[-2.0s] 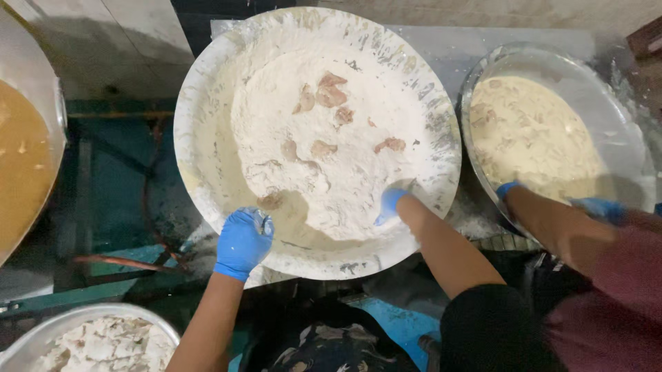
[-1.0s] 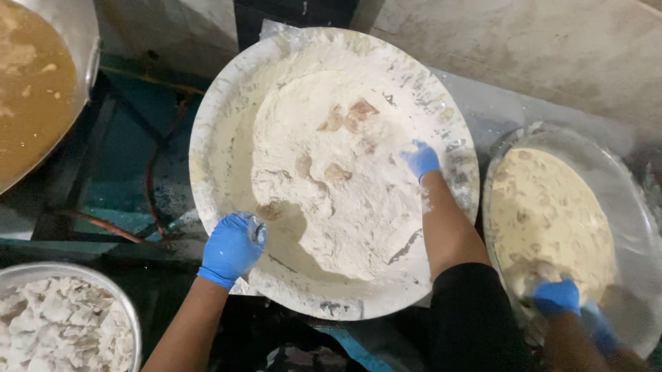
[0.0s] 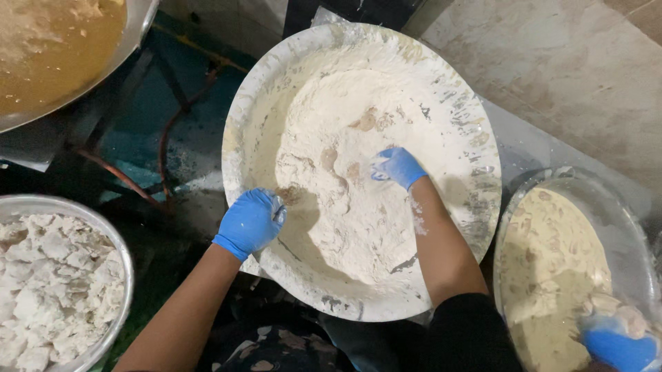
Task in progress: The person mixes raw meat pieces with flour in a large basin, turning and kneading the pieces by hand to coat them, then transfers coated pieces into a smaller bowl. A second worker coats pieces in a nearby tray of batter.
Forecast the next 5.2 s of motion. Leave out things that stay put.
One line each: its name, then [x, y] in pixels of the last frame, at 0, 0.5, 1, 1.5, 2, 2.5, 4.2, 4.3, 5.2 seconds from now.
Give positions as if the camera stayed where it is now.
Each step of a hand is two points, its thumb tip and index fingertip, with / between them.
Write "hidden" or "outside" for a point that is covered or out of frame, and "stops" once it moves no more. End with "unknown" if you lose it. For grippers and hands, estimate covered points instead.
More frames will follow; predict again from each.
raw meat pieces in flour: [357, 168] [321, 144] [320, 126] [357, 162] [367, 163] [382, 158] [423, 157] [408, 153] [369, 125]
left hand: [284, 210]/[275, 210] [277, 209]/[271, 207] [289, 206]/[284, 205] [296, 207]/[287, 204] [299, 204]/[290, 202] [301, 204]/[289, 203] [304, 202]/[297, 198] [303, 200]/[295, 199] [300, 199]/[290, 197]
right hand: [370, 162]/[367, 158] [279, 134]/[284, 113] [270, 123]/[283, 109] [332, 135]/[335, 127] [359, 154]/[369, 152] [295, 227]/[298, 215] [317, 173]/[310, 167] [355, 168]/[349, 153] [308, 223]/[307, 215]

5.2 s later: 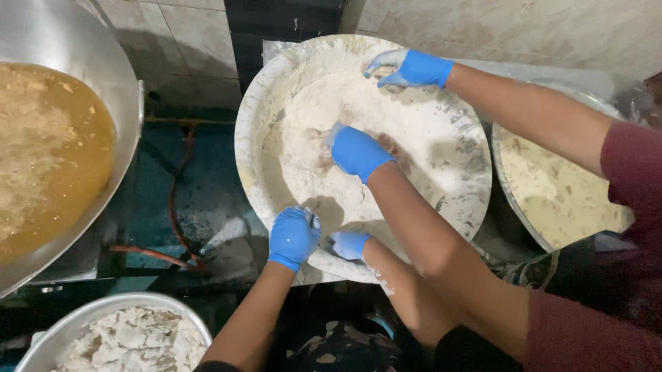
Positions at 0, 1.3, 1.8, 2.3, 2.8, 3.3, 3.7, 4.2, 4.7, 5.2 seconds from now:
raw meat pieces in flour: [336, 160] [336, 160] [397, 97] [387, 97] [388, 130] [380, 157] [364, 162] [362, 158] [368, 151] [361, 157]
left hand: [315, 218]/[306, 220] [324, 191]/[315, 192] [323, 104]/[310, 96] [368, 106]/[357, 98] [409, 137]/[406, 133] [361, 186]/[359, 182] [364, 250]/[348, 250] [338, 158]/[329, 145] [372, 188]/[369, 180] [304, 187]/[295, 184]
right hand: [329, 235]/[325, 229] [371, 214]/[373, 212] [414, 116]/[417, 112] [384, 93]/[379, 89] [411, 135]/[411, 128] [408, 230]/[410, 224] [368, 245]/[367, 241] [358, 158]/[361, 154] [398, 202]/[398, 193] [401, 217]/[402, 214]

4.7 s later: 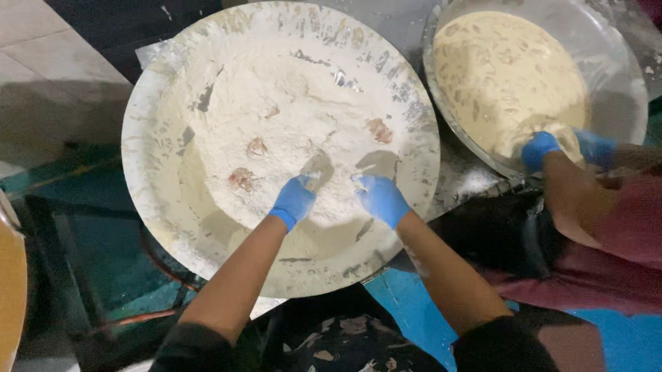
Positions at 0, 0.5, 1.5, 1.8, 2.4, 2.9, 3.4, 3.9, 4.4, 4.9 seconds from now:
left hand: [321, 188]/[315, 178] [245, 217]/[237, 216] [251, 223]/[244, 227] [248, 222]/[241, 223] [247, 220]/[241, 218] [245, 220]/[240, 217] [251, 220]/[245, 218] [256, 220]/[249, 226] [255, 222]/[250, 227] [252, 222]/[250, 228]
right hand: [353, 191]/[350, 180] [360, 210]/[361, 203] [365, 215]/[368, 208] [363, 212]/[368, 208] [358, 210]/[369, 208] [359, 210]/[367, 206] [362, 215]/[363, 210] [369, 212]/[375, 206] [350, 209]/[345, 200] [284, 184]/[283, 177]

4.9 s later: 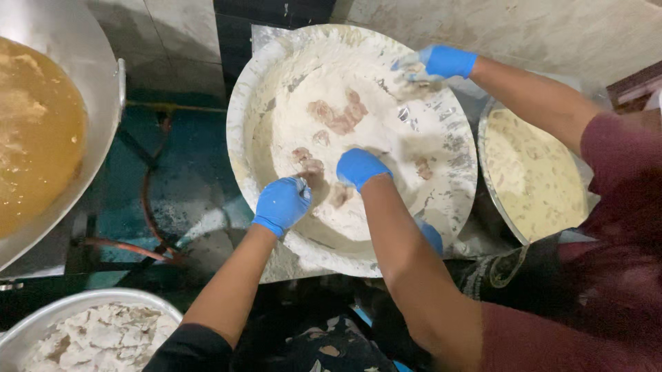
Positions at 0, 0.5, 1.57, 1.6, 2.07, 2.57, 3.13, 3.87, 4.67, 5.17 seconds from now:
raw meat pieces in flour: [343, 145] [343, 145] [346, 155] [347, 152] [344, 149] [341, 153] [334, 144] [344, 146] [338, 147] [345, 162]
left hand: [307, 188]/[300, 193] [307, 188]/[301, 193] [315, 172]/[318, 179] [320, 169]/[325, 176] [299, 200]/[295, 207] [346, 167]/[348, 172] [281, 146]/[281, 161] [314, 127]/[324, 138] [289, 124]/[273, 144] [344, 151]/[339, 161]
right hand: [342, 169]/[341, 164] [344, 173]/[343, 164] [358, 194]/[347, 198] [367, 182]/[351, 184] [407, 169]/[384, 171] [419, 171]/[406, 177] [423, 123]/[407, 116] [403, 136]/[380, 123] [420, 126]/[401, 122] [382, 140]/[371, 144]

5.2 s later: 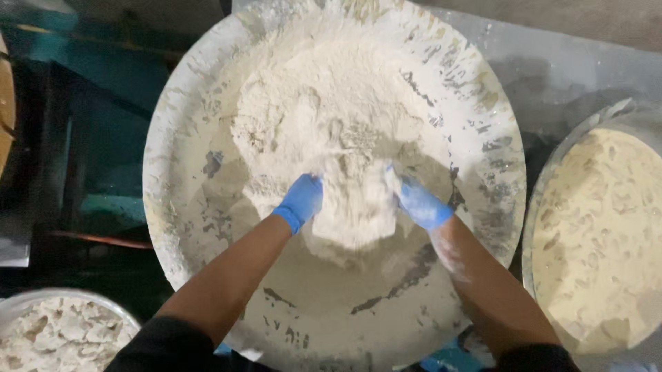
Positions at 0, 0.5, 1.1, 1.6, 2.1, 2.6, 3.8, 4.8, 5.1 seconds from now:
raw meat pieces in flour: [341, 176] [337, 166] [325, 169] [337, 177] [345, 185] [341, 170] [333, 180] [340, 184] [337, 175]
left hand: [331, 172]/[327, 179] [309, 101]/[299, 105] [310, 75]/[302, 98] [270, 159]/[238, 159] [303, 143]/[322, 154] [319, 202]/[305, 212] [320, 93]/[301, 74] [278, 156]/[298, 162] [305, 211]/[286, 219]
right hand: [386, 166]/[374, 163] [367, 91]/[353, 88] [313, 90]/[304, 73] [404, 187]/[407, 176] [392, 185]/[373, 176] [358, 216]/[343, 225] [370, 99]/[364, 88] [412, 186]/[379, 180] [359, 232]/[347, 241]

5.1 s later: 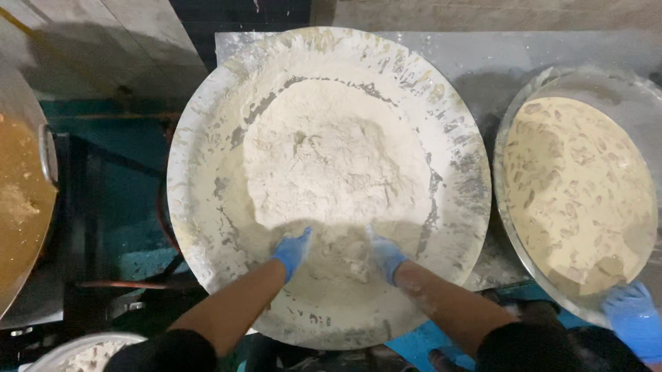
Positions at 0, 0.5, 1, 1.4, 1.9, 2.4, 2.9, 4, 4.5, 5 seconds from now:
raw meat pieces in flour: [333, 181] [330, 171] [339, 194] [334, 188] [333, 199] [338, 180] [333, 179] [336, 172] [331, 184] [332, 192]
left hand: [311, 217]/[295, 230] [263, 153]/[248, 167] [315, 187]/[313, 195] [315, 108]/[297, 109] [274, 195]/[267, 201] [291, 166]/[303, 176] [317, 222]/[324, 232] [281, 119]/[267, 116] [278, 153]/[275, 160] [306, 157]/[303, 161]
right hand: [363, 226]/[354, 238] [397, 155]/[386, 160] [384, 168]/[374, 177] [347, 100]/[338, 104] [400, 186]/[396, 191] [395, 179]/[366, 173] [356, 221]/[334, 235] [374, 99]/[373, 109] [375, 132]/[372, 124] [341, 146]/[337, 147]

